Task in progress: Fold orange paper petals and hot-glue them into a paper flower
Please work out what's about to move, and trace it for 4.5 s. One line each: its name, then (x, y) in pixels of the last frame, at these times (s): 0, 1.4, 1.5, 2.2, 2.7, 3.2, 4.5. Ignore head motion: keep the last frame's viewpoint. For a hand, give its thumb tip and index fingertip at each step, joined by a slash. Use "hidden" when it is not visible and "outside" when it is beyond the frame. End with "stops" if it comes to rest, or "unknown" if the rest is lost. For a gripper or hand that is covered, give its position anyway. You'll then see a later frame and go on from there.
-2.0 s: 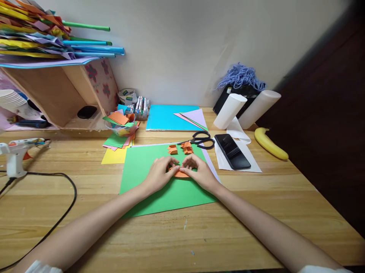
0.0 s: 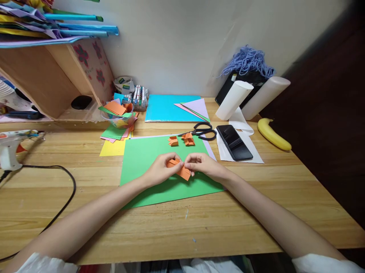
partly folded orange paper petal: (180, 169) (178, 162) stops

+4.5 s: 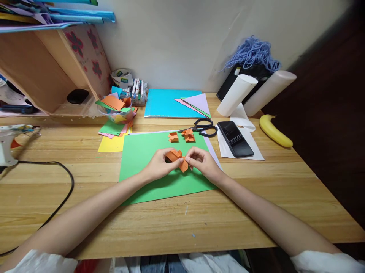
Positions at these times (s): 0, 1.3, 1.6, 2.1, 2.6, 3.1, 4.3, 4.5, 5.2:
partly folded orange paper petal: (179, 160) (185, 163) (185, 165) (184, 166) (184, 167) (183, 172) (184, 169) (184, 165) (184, 169)
left hand: (185, 159)/(178, 163) (185, 158)/(181, 161) (183, 157)/(180, 161) (184, 161)/(181, 164) (183, 161)/(181, 164) (181, 166)/(178, 169) (182, 165)/(180, 166) stops
right hand: (184, 158)/(188, 160) (185, 157)/(188, 158) (185, 159)/(187, 161) (184, 161)/(186, 162) (184, 161)/(186, 162) (183, 166)/(184, 167) (183, 164)/(185, 165) (185, 159)/(187, 161) (184, 160)/(186, 162)

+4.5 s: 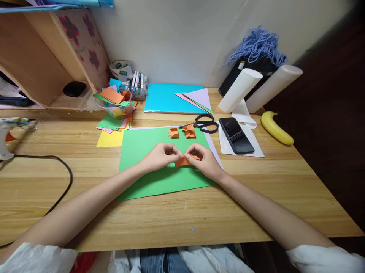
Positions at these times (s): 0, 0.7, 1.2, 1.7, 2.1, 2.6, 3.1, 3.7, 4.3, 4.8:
left hand: (185, 156)/(181, 159) (182, 158)/(180, 160) (180, 150)/(177, 154) (184, 153)/(181, 158) (183, 153)/(183, 159) (181, 147)/(180, 154) (184, 150)/(182, 155) (184, 153)/(182, 159) (184, 153)/(180, 159) (183, 152)/(183, 150)
right hand: (185, 155)/(188, 157) (185, 156)/(187, 158) (186, 151)/(189, 151) (185, 153)/(186, 151) (187, 152)/(183, 150) (191, 154)/(180, 149) (191, 154)/(179, 147) (186, 152)/(187, 157) stops

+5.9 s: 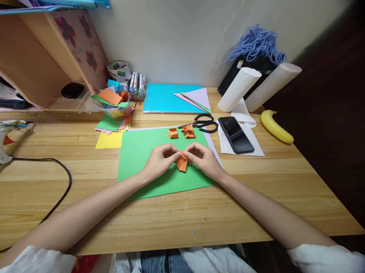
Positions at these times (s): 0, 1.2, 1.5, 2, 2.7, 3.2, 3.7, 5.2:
partly folded orange paper petal: (182, 162) (182, 163) (182, 163) (183, 163) (183, 165) (181, 153) (184, 149) (181, 153)
left hand: (183, 154)/(181, 157) (183, 152)/(179, 158) (182, 153)/(179, 158) (183, 154)/(180, 159) (183, 157)/(181, 162) (179, 148)/(175, 152) (183, 151)/(182, 158) (184, 149)/(181, 156)
right hand: (184, 153)/(186, 155) (184, 154)/(186, 156) (184, 153)/(186, 156) (185, 153)/(187, 157) (185, 156)/(186, 159) (183, 156)/(185, 159) (189, 150)/(186, 148) (187, 153)/(178, 143)

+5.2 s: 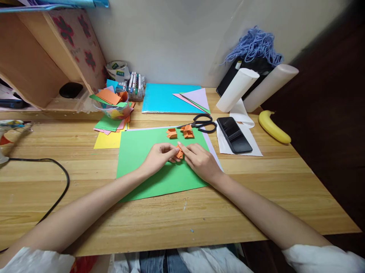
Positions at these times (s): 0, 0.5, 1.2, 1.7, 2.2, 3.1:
left hand: (183, 149)/(179, 156) (181, 151)/(179, 156) (183, 156)/(179, 160) (184, 160)/(179, 164) (182, 158)/(177, 161) (182, 156)/(178, 160)
right hand: (186, 153)/(177, 143) (184, 152)/(180, 153) (183, 155)/(185, 160) (184, 158)/(186, 167) (185, 155)/(185, 165) (184, 158)/(183, 167)

